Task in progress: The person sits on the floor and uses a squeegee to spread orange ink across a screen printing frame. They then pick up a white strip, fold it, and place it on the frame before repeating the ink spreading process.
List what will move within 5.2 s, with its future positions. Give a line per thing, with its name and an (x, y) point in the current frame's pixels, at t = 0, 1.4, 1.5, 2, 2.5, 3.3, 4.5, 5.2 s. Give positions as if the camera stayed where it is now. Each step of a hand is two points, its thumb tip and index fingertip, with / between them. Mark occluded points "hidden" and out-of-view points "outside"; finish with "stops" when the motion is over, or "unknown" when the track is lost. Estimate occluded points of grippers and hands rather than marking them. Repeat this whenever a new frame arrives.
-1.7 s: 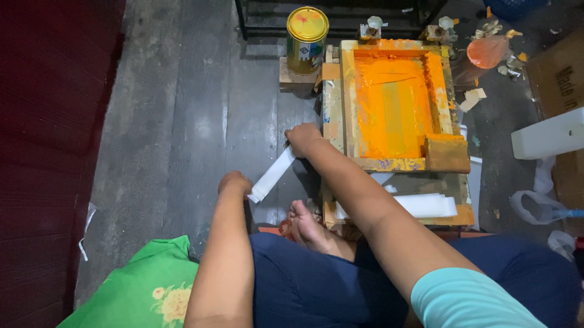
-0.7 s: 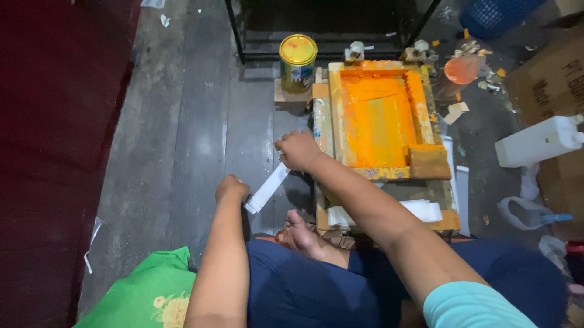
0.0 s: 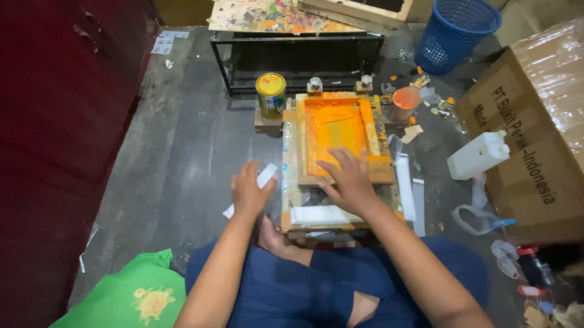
thick stack of white strips: (327, 215) (336, 211) (337, 211) (337, 210) (337, 208) (339, 207) (342, 205) (345, 202)
left hand: (274, 178)/(257, 162) (314, 223)/(316, 203) (315, 224)/(317, 204) (314, 224)/(315, 206) (315, 220)/(315, 204) (315, 221)/(316, 206) (317, 220)/(316, 204) (319, 218)/(317, 203)
right hand: (321, 184)/(319, 164) (359, 225)/(353, 205) (358, 224)/(353, 205) (358, 221)/(354, 203) (357, 217)/(354, 200) (358, 219)/(356, 203) (362, 219)/(357, 203) (363, 218)/(359, 202)

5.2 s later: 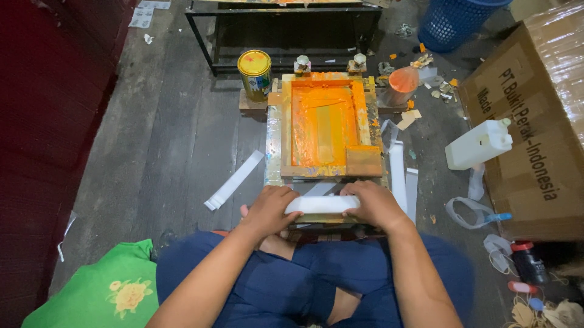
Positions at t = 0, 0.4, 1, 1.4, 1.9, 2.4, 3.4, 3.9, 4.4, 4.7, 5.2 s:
single translucent white strip: hidden hidden (319, 191) (319, 182) (319, 172) (319, 170) (340, 184) (353, 189) (344, 185) (334, 182) (321, 175)
left hand: (301, 214)/(300, 197) (301, 212)/(299, 195) (287, 194)/(286, 175) (280, 189)/(276, 177) (278, 172)/(276, 167) (278, 172)/(277, 168) (298, 187)/(295, 180) (311, 199)/(307, 187) (301, 191)/(301, 181) (292, 183)/(291, 173) (279, 174)/(277, 165)
right hand: (347, 215)/(344, 197) (347, 212)/(345, 194) (347, 205)/(345, 184) (353, 187)/(351, 169) (361, 168)/(360, 163) (359, 170)/(354, 168) (331, 183)/(327, 191) (315, 193)/(311, 193) (325, 184)/(321, 191) (332, 182)/(332, 195) (341, 175)/(342, 188)

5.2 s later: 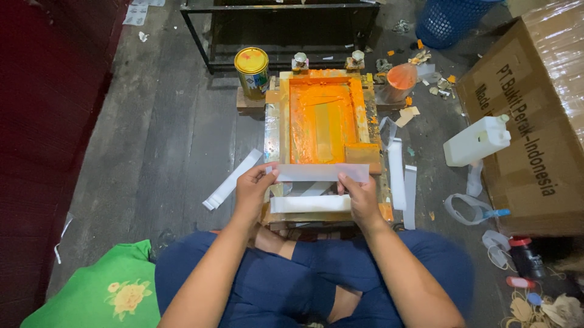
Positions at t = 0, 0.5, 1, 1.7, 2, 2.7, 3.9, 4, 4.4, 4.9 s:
single translucent white strip: (318, 172) (313, 169) (313, 167) (312, 169) (312, 168) (309, 169) (287, 183) (290, 183) (291, 178) (299, 171)
left hand: (276, 172)/(274, 163) (272, 170)/(269, 161) (272, 170)/(270, 161) (271, 170)/(269, 163) (272, 169)/(269, 161) (269, 167)/(266, 159) (317, 191)/(317, 178) (314, 190)/(315, 178) (299, 183)/(300, 180) (288, 178)/(287, 171)
right hand: (339, 173)/(340, 185) (353, 169)/(353, 168) (360, 167)/(358, 161) (356, 166)/(357, 160) (357, 167)/(357, 161) (355, 168)/(355, 162) (322, 191)/(325, 182) (324, 189)/(327, 181) (335, 182)/(338, 173) (342, 178)/(345, 169)

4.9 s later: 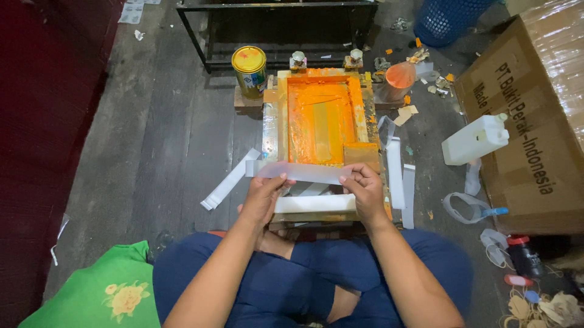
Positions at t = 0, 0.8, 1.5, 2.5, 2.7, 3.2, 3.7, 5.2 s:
single translucent white strip: (297, 171) (307, 167) (309, 166) (312, 166) (312, 166) (316, 166) (318, 168) (351, 192)
left hand: (287, 178)/(286, 171) (270, 166)/(267, 160) (267, 166)/(264, 163) (264, 169)/(267, 163) (260, 169)/(265, 160) (272, 168)/(268, 158) (272, 171)/(268, 161) (310, 198)/(311, 182)
right hand: (341, 178)/(344, 169) (351, 172)/(353, 166) (350, 169)/(352, 164) (361, 167)/(359, 162) (354, 168)/(358, 162) (355, 166)/(365, 156) (358, 167)/(362, 150) (318, 191)/(315, 177)

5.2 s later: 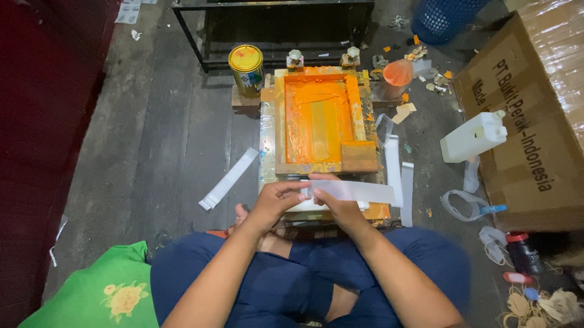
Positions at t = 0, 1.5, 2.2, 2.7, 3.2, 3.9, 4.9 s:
single translucent white strip: (349, 190) (328, 176) (317, 170) (308, 168) (306, 167) (305, 167) (286, 181)
left hand: (307, 197)/(308, 181) (284, 174)/(280, 168) (274, 170)/(268, 160) (265, 168)/(258, 157) (264, 167)/(255, 154) (263, 166)/(257, 154) (292, 180)/(291, 164)
right hand: (315, 190)/(312, 176) (337, 175)/(332, 164) (344, 171)/(342, 159) (347, 168)/(344, 158) (351, 168)/(347, 156) (350, 168)/(348, 158) (326, 183)/(326, 171)

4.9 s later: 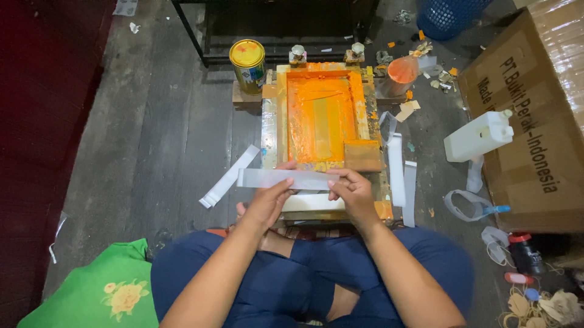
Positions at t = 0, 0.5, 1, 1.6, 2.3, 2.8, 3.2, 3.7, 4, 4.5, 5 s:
single translucent white strip: (288, 179) (281, 189) (284, 185) (294, 175) (304, 168) (305, 167) (305, 167) (306, 167) (306, 165) (323, 177) (315, 186)
left hand: (294, 179)/(293, 163) (314, 193)/(314, 177) (307, 187)/(306, 173) (294, 183)/(292, 175) (282, 169)/(276, 159) (280, 168)/(275, 159) (281, 168)/(275, 158) (279, 168)/(275, 157) (279, 168)/(275, 156) (307, 213)/(308, 195) (308, 218)/(308, 201)
right hand: (329, 183)/(328, 170) (315, 196)/(315, 182) (323, 189)/(325, 178) (339, 176)/(341, 168) (350, 170)/(351, 162) (350, 169)/(351, 162) (352, 169)/(352, 161) (351, 168)/(352, 162) (351, 162)/(352, 152) (341, 133)/(346, 107) (346, 174)/(339, 147)

